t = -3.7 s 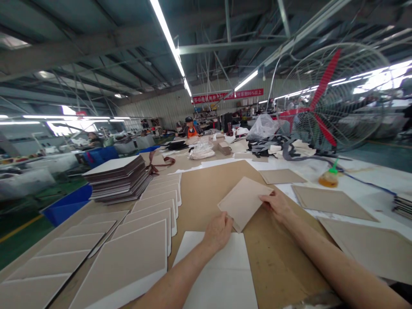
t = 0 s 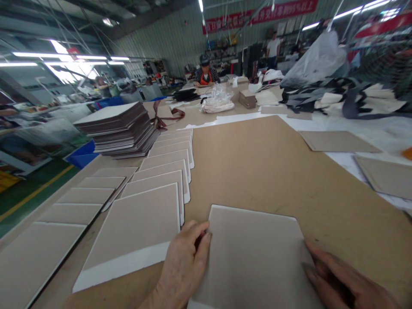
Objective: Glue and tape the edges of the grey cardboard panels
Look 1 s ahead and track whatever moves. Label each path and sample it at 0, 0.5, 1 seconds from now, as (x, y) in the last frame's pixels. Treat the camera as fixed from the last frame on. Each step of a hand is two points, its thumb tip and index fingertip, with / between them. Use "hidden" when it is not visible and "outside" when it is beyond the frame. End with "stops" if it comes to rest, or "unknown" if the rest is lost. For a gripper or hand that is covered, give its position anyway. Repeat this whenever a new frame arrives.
left hand: (208, 232)/(214, 237) (210, 231)/(215, 235) (212, 232)/(214, 225)

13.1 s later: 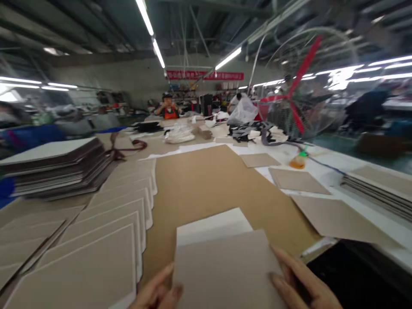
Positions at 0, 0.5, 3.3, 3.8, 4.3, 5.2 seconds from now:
white-backed panel: (212, 228) (212, 228) (212, 228) (212, 228) (212, 228) (219, 274)
grey cardboard panel: hidden (219, 280) (208, 249) (209, 250) (210, 254) (219, 262)

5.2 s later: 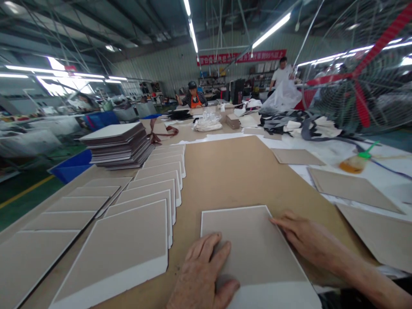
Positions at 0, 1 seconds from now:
right hand: (283, 225)/(267, 222) (268, 204)/(264, 201)

